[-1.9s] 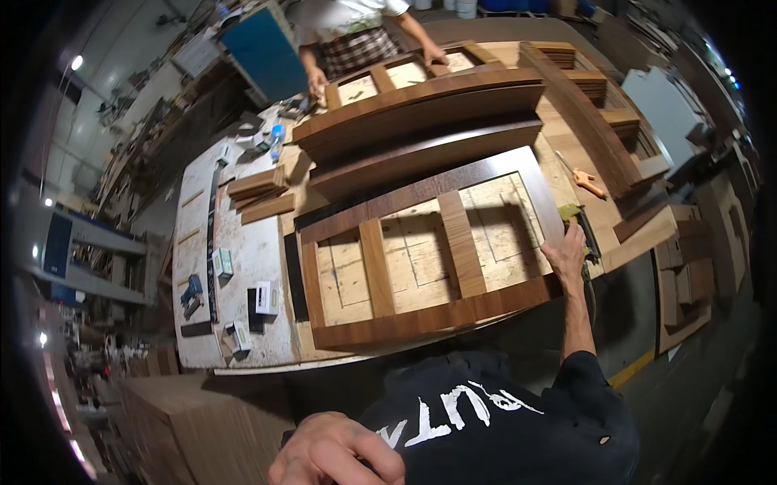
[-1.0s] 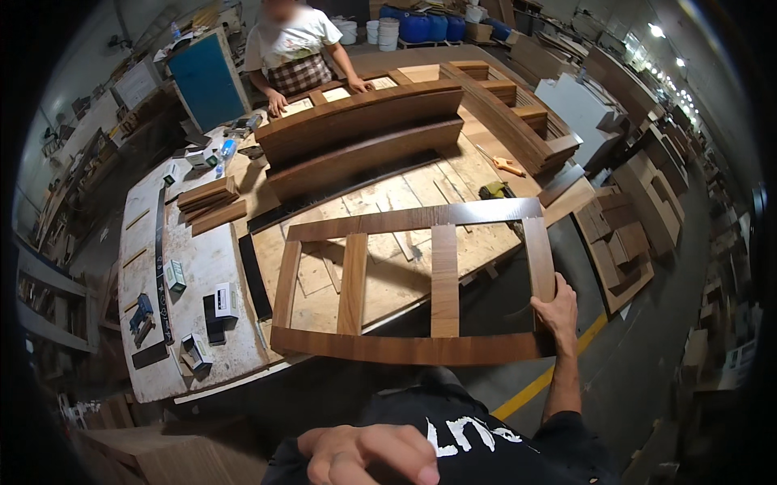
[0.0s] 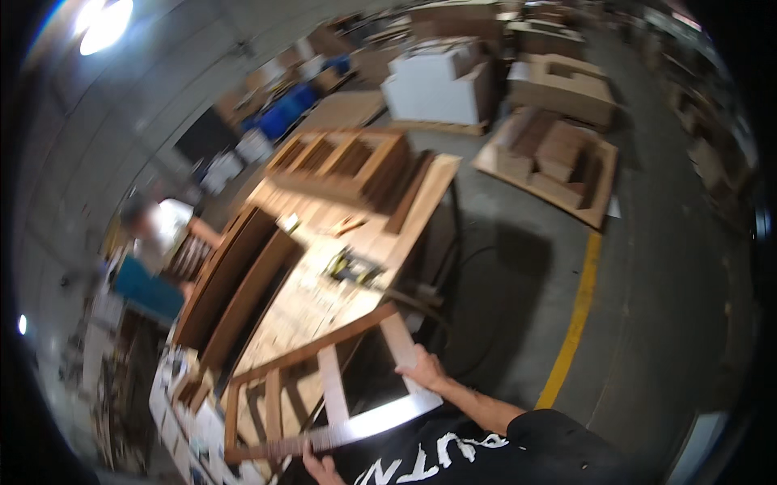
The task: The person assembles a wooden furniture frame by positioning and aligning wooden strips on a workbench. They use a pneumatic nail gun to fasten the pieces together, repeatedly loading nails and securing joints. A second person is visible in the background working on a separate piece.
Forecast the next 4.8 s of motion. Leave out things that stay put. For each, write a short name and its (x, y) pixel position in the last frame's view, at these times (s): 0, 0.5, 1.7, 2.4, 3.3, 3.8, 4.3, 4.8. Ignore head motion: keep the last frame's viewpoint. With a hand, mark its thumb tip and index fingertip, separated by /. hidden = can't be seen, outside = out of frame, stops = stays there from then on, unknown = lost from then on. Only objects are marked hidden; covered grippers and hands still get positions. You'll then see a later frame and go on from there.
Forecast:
assembled wooden frame: (328, 388) (330, 277) (333, 163) (336, 163) (333, 165) (331, 157) stops
left hand: (322, 452)/(311, 439) (313, 342)/(318, 328) (342, 185)/(319, 198) (343, 179)/(319, 186) (340, 178)/(318, 182) (350, 216)/(342, 216) (399, 374)/(397, 377) (402, 438)/(408, 448)
right hand: (397, 368)/(415, 351) (463, 268)/(467, 259) (436, 193)/(436, 198) (487, 252)/(488, 258) (499, 275)/(501, 281) (514, 317)/(514, 324) (510, 356)/(512, 361) (491, 335)/(495, 342)

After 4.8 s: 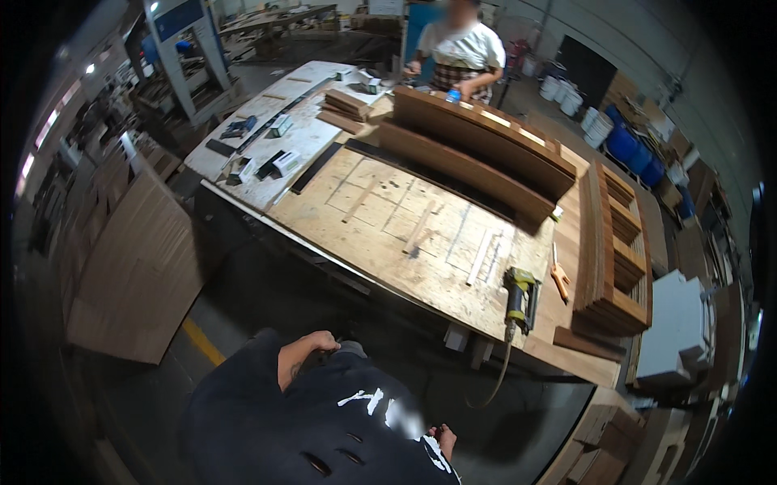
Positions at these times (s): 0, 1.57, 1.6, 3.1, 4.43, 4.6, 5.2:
long dark wooden plank: hidden (469, 160) (469, 160) (461, 174) (424, 197) stops
left hand: (341, 349)/(329, 353) (326, 277)/(323, 285) (327, 276)/(323, 285) (387, 130)/(371, 133) (365, 160)/(352, 169) (370, 158)/(357, 168) (373, 183)/(378, 193)
right hand: (443, 424)/(436, 427) (464, 260)/(463, 263) (468, 261)/(467, 263) (561, 224)/(559, 233) (501, 234)/(508, 238) (502, 235)/(509, 239) (508, 199)/(519, 184)

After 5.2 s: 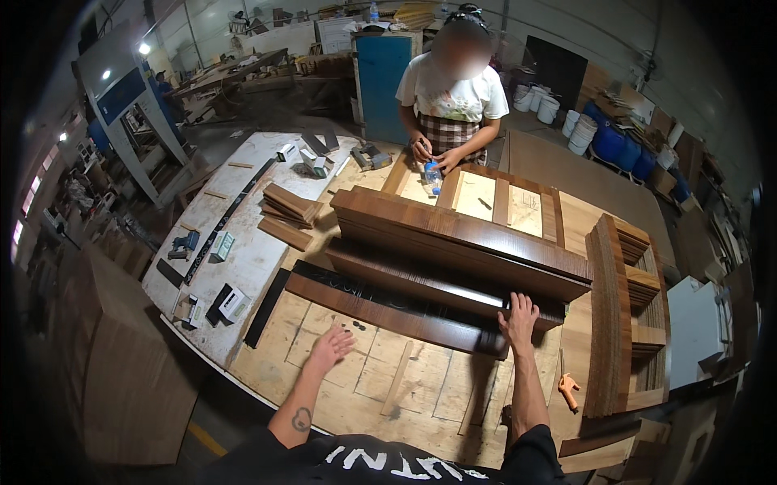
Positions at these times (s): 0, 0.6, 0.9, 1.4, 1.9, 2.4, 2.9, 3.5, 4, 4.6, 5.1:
long dark wooden plank: (439, 283) (438, 295) (410, 337) (371, 403) (361, 423) (358, 427) (344, 427) (335, 420) stops
left hand: (332, 326)/(343, 330) (330, 355)/(340, 357) (335, 355)/(348, 359) (325, 383)/(332, 386) (315, 406)/(306, 410) (325, 429)/(324, 400) (314, 424)/(320, 403) (283, 359)/(279, 345) (281, 269)/(276, 250) (308, 221)/(317, 204) (304, 233)/(308, 218)
right hand: (501, 314)/(513, 293) (490, 335)/(502, 314) (460, 387)/(476, 366) (434, 435)/(440, 412) (415, 453)/(422, 432) (443, 445)/(444, 440) (441, 454)/(447, 442) (433, 442)/(442, 436) (422, 444)/(430, 434) (418, 449)/(428, 439) (408, 446)/(415, 437)

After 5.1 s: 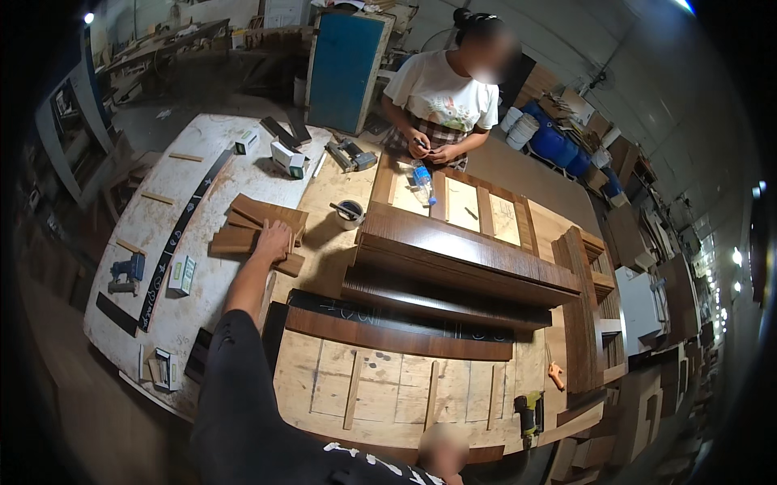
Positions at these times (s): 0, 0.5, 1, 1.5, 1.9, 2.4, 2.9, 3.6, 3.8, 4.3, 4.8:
short wooden strip: (265, 218) (342, 370) (395, 408) (299, 381) (293, 372) (287, 369) stops
short wooden strip: (268, 212) (350, 359) (403, 416) (404, 399) (381, 387) (369, 387) stops
short wooden strip: hidden hidden hidden hidden hidden hidden (266, 225) (266, 219) (261, 222) (385, 391) (447, 400)
short wooden strip: hidden hidden hidden hidden hidden hidden hidden (259, 226) (256, 230) (363, 382) (309, 408)
left hand: (282, 250)/(286, 230) (347, 338)/(339, 312) (402, 431)/(397, 388) (316, 375)/(293, 373) (305, 372)/(281, 352) (296, 373)/(273, 352) (301, 321)/(285, 299) (280, 253)/(296, 226) (276, 244)/(286, 215) (365, 384)/(368, 337) (268, 367)/(279, 359)
right hand: (430, 450)/(433, 440) (384, 426)/(405, 385) (383, 452)/(397, 408) (392, 425)/(415, 403) (367, 413)/(386, 391) (355, 417)/(370, 391) (354, 417)/(370, 391) (422, 430)/(430, 421) (420, 430)/(427, 421) (368, 435)/(392, 387) (433, 404)/(456, 390)

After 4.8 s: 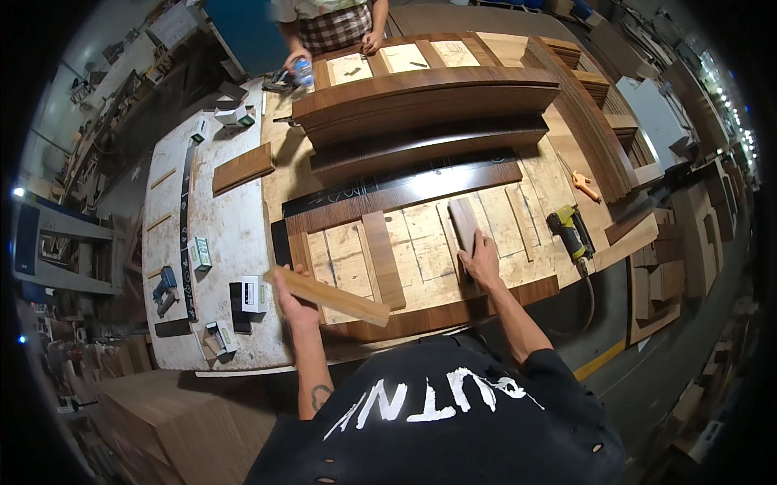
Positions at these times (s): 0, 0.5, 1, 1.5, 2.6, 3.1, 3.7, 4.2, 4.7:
long dark wooden plank: (439, 316) (439, 316) (439, 316) (447, 312) (453, 339) (425, 355) (417, 367) (433, 366) (435, 362)
short wooden strip: (330, 297) (348, 315) (471, 249) (538, 223) (539, 230) (579, 307) (532, 206) (532, 210) (580, 300)
left hand: (274, 272)/(287, 265) (289, 293)/(311, 281) (454, 235)/(452, 237) (468, 285)/(466, 286) (491, 357)/(503, 322) (471, 379)/(488, 349) (458, 387)/(472, 351) (465, 385)/(476, 350) (468, 381)/(480, 343)
right hand: (461, 252)/(479, 229) (457, 246)/(465, 233) (486, 284)/(488, 249) (534, 243)/(546, 225) (542, 246)/(546, 236) (586, 318)/(587, 309) (530, 221)/(537, 209) (533, 226)/(539, 216) (590, 313)/(588, 303)

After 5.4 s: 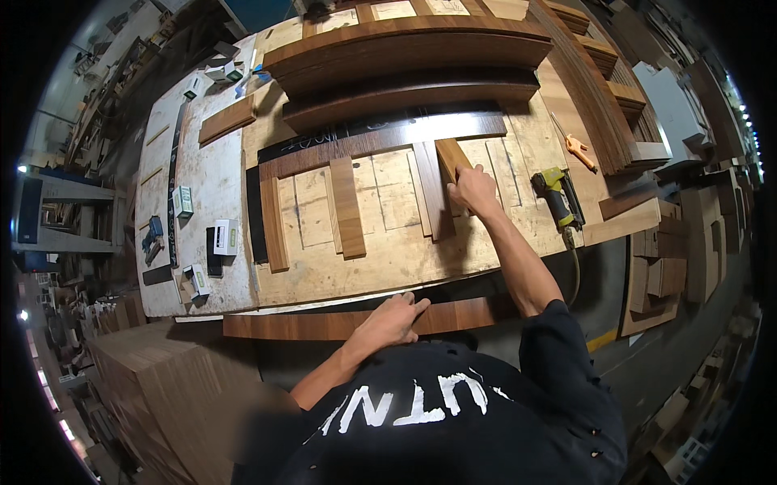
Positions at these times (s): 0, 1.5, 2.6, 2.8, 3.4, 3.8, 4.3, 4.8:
long dark wooden plank: (374, 324) (312, 342) (308, 348) (320, 373) (343, 392) (360, 362) (354, 322) (390, 317)
short wooden strip: (458, 170) (377, 188) (320, 209) (359, 309) (518, 405) (522, 287) (516, 179) (512, 179)
left hand: (412, 340)/(425, 299) (350, 363)/(367, 333) (362, 366)/(378, 345) (368, 388)/(381, 362) (387, 408)/(400, 383) (406, 370)/(414, 341) (394, 323)/(401, 288) (426, 309)/(425, 278)
right hand: (452, 185)/(462, 171) (372, 211)/(386, 198) (313, 225)/(329, 223) (363, 325)/(374, 309) (515, 409)/(516, 399) (513, 303)/(524, 288) (509, 198)/(520, 182) (509, 204)/(518, 185)

